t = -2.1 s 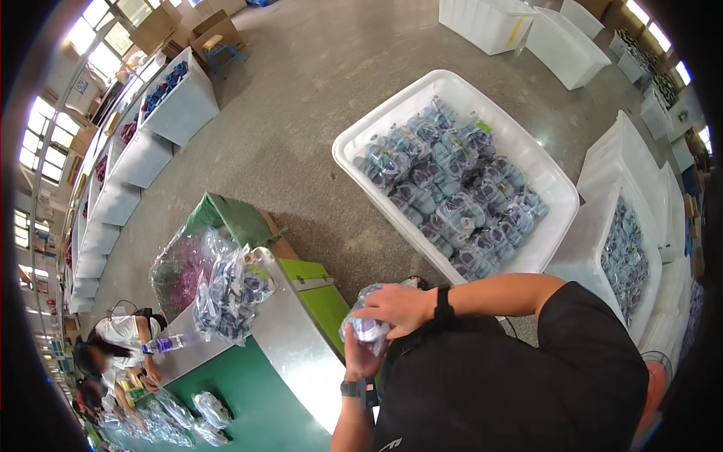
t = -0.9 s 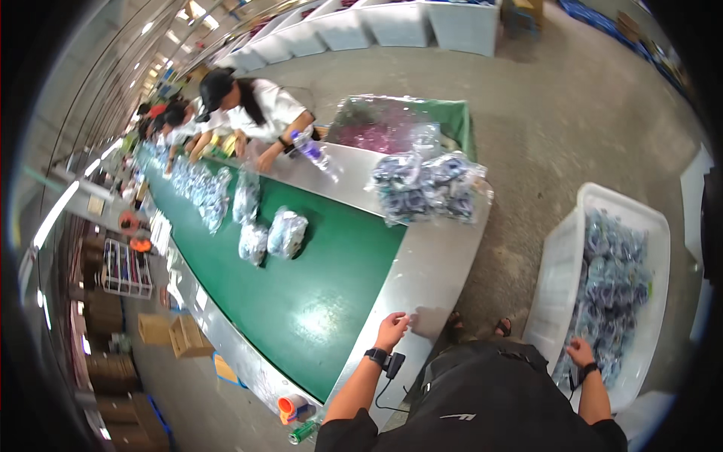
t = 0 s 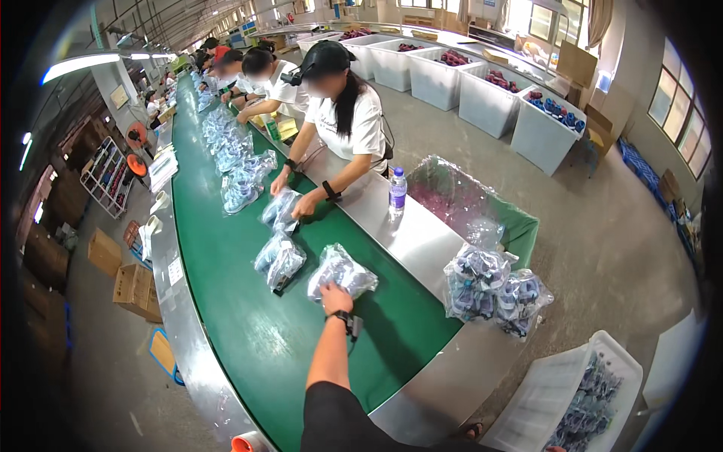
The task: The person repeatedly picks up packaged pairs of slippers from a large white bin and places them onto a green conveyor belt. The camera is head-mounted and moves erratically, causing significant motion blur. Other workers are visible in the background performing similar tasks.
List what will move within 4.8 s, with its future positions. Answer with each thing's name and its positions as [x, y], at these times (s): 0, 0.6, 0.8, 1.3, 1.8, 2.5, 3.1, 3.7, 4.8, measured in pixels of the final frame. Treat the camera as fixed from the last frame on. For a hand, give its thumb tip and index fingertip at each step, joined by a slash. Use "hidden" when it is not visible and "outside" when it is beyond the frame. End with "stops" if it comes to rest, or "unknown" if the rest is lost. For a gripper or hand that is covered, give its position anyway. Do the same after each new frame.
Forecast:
bagged pair of blue slippers: [341, 275] [392, 331] [419, 347] [582, 429] [605, 450] hidden hidden hidden hidden
bagged pair of blue slippers: [280, 261] [280, 261] [280, 261] [280, 261] [280, 261] [280, 261] [280, 261] [303, 282] [416, 359]
left hand: [341, 289]/[331, 283] [380, 337]/[387, 335] [378, 347]/[396, 340] [523, 402]/[528, 411] [521, 425]/[514, 424] [436, 428]/[426, 423] [381, 367]/[374, 362] [294, 288]/[286, 285] [374, 355]/[398, 349]
right hand: outside/[548, 449] [535, 451]/[540, 444] [535, 446]/[540, 440] [539, 451]/[563, 423] outside/[580, 446] [557, 446]/[568, 434] outside/[551, 445] [547, 450]/[553, 442] [538, 445]/[544, 436]

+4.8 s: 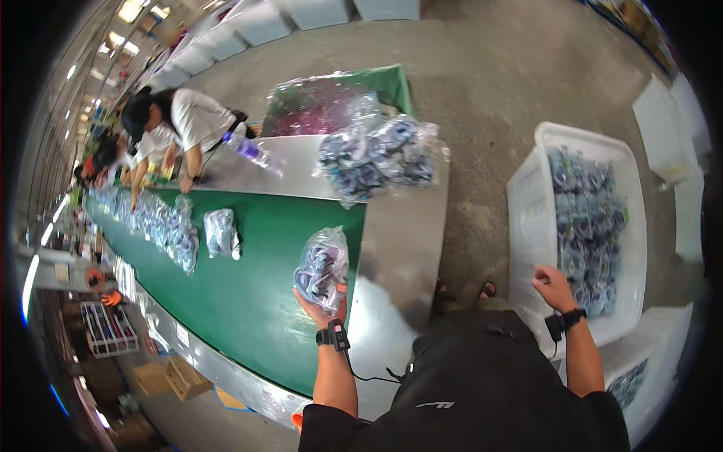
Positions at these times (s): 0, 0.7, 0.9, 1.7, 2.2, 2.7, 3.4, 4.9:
bagged pair of blue slippers: [322, 269] [570, 278] [618, 275] hidden hidden hidden hidden hidden
bagged pair of blue slippers: [221, 233] [221, 233] [221, 233] [221, 233] [221, 233] [232, 231] [278, 241] [631, 256]
left hand: [294, 287]/[313, 267] [518, 266]/[523, 279] [492, 267]/[491, 272] [420, 302]/[416, 300] [327, 269]/[323, 269] [239, 240]/[234, 241] [291, 237]/[298, 235] [480, 280]/[477, 281]
right hand: [535, 282]/[537, 268] [564, 301]/[573, 272] [600, 288]/[608, 270] [557, 310]/[562, 305] [563, 290]/[565, 285] [561, 296]/[563, 285] [537, 278]/[538, 266] [607, 279]/[619, 261]

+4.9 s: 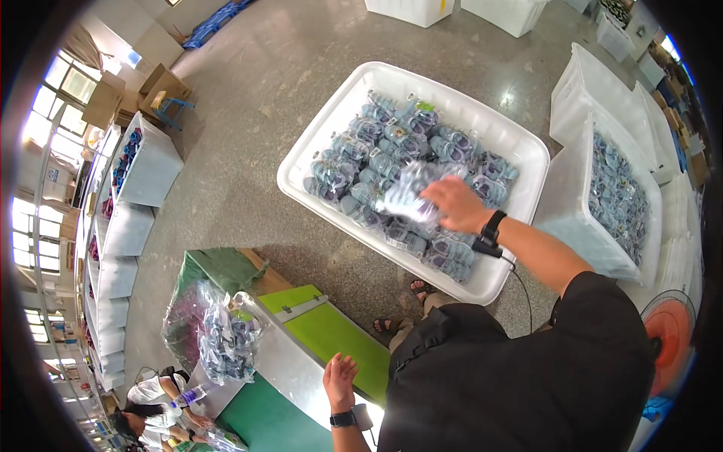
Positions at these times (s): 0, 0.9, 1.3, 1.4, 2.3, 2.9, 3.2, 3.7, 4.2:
left hand: [334, 361]/[341, 355] [352, 384]/[359, 381] [353, 388]/[359, 383] stops
right hand: [438, 222]/[426, 198] [455, 247]/[454, 241] [394, 248]/[395, 246] [382, 256]/[383, 253] [397, 260]/[401, 258] [393, 256]/[394, 250] stops

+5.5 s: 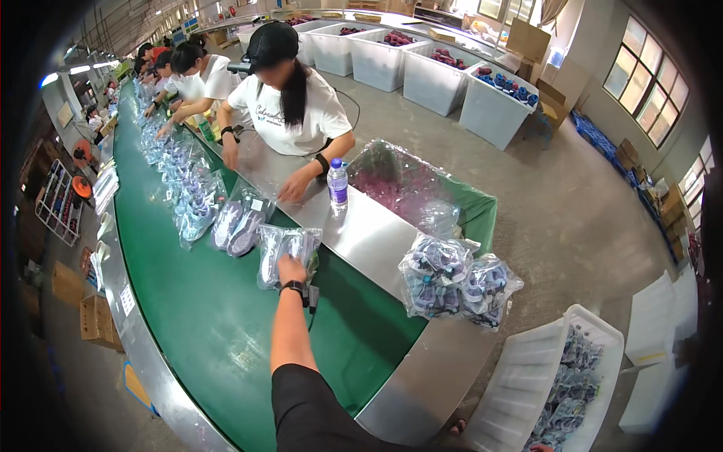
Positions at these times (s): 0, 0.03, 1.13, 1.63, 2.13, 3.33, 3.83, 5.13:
bagged pair of blue slippers: [288, 254] [289, 255] [514, 396] [625, 444] [635, 429] hidden hidden hidden
bagged pair of blue slippers: [241, 224] [241, 224] [241, 224] [241, 224] [241, 224] [241, 224] [263, 243] [396, 360]
left hand: [296, 256]/[286, 252] [301, 260]/[289, 255] [367, 355]/[389, 348] [493, 409]/[498, 418] [475, 419]/[468, 416] [337, 339]/[330, 337] [286, 261]/[264, 250] [376, 370]/[382, 367]
right hand: outside/[531, 451] outside/[530, 451] [522, 424]/[525, 414] [507, 451]/[526, 424] [563, 440]/[577, 426] [528, 432]/[533, 425] [535, 430]/[540, 421] [531, 418]/[536, 404]

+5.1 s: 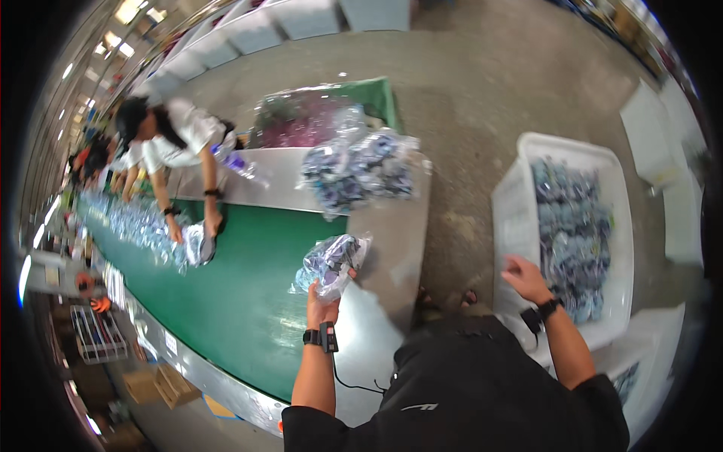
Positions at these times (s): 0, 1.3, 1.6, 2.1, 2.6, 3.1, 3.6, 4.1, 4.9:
bagged pair of blue slippers: [330, 264] [538, 265] stops
bagged pair of blue slippers: [199, 243] [199, 243] [199, 243] [199, 243] [199, 243] [226, 242] [266, 244] [312, 252] [539, 301]
left hand: [314, 280]/[323, 275] [410, 308]/[404, 303] [391, 314]/[385, 311] [359, 300]/[355, 298] [262, 256]/[249, 256] [245, 249]/[224, 249] [253, 260]/[257, 256] [280, 275]/[297, 262] [484, 287]/[482, 291]
right hand: [506, 277]/[507, 260] [562, 297]/[571, 283] [546, 311]/[552, 303] [541, 309]/[545, 305] [539, 297]/[543, 289] [541, 293]/[548, 284] [522, 290]/[524, 279] [500, 283]/[502, 271] [547, 327]/[557, 301]

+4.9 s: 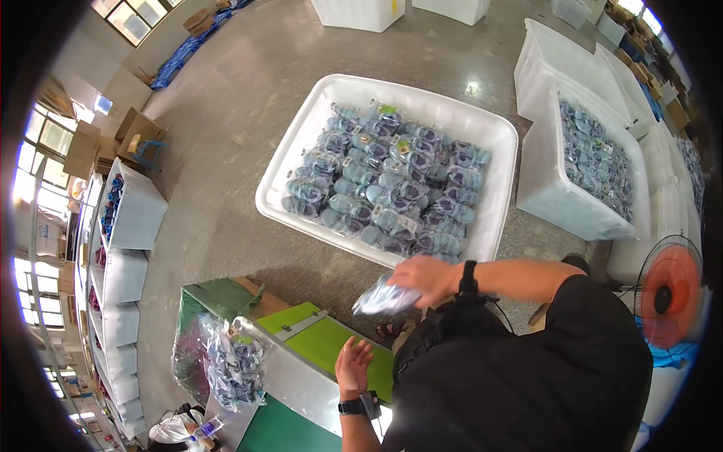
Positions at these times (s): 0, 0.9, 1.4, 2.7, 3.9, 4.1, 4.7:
bagged pair of blue slippers: [387, 295] [471, 157] stops
bagged pair of blue slippers: outside outside outside [274, 451] [331, 367] [364, 333] [462, 183]
left hand: [343, 347]/[354, 340] [357, 387]/[359, 384] [337, 405]/[338, 402] [271, 450]/outside [312, 392]/[324, 383] [340, 353]/[353, 347] [353, 371]/[356, 367]
right hand: [418, 301]/[392, 283] [461, 252]/[463, 242] [445, 243]/[443, 236] [373, 293]/[370, 278] [346, 388]/[310, 384] [376, 350]/[344, 341] [497, 208]/[486, 194]

